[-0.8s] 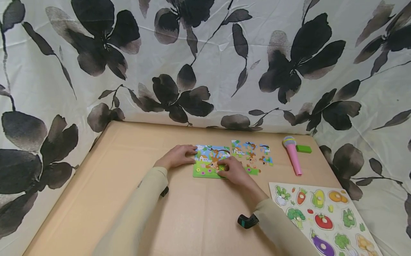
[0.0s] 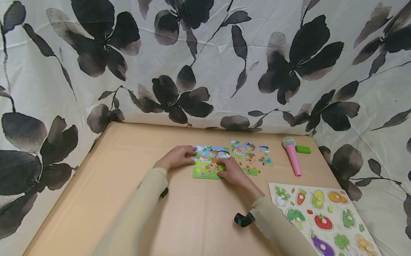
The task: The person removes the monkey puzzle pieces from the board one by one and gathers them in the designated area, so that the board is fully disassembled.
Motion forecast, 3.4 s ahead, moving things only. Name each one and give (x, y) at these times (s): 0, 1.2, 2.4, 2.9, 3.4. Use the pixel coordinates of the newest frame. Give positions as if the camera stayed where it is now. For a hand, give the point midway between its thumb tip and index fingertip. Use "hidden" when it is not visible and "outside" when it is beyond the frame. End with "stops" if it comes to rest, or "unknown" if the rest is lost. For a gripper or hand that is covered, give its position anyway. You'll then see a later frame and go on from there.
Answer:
small green monkey jigsaw piece: (221, 168) (221, 166) (236, 162) (265, 169) (267, 174)
right hand: (215, 169) (214, 169) (233, 162) (264, 168) (267, 173)

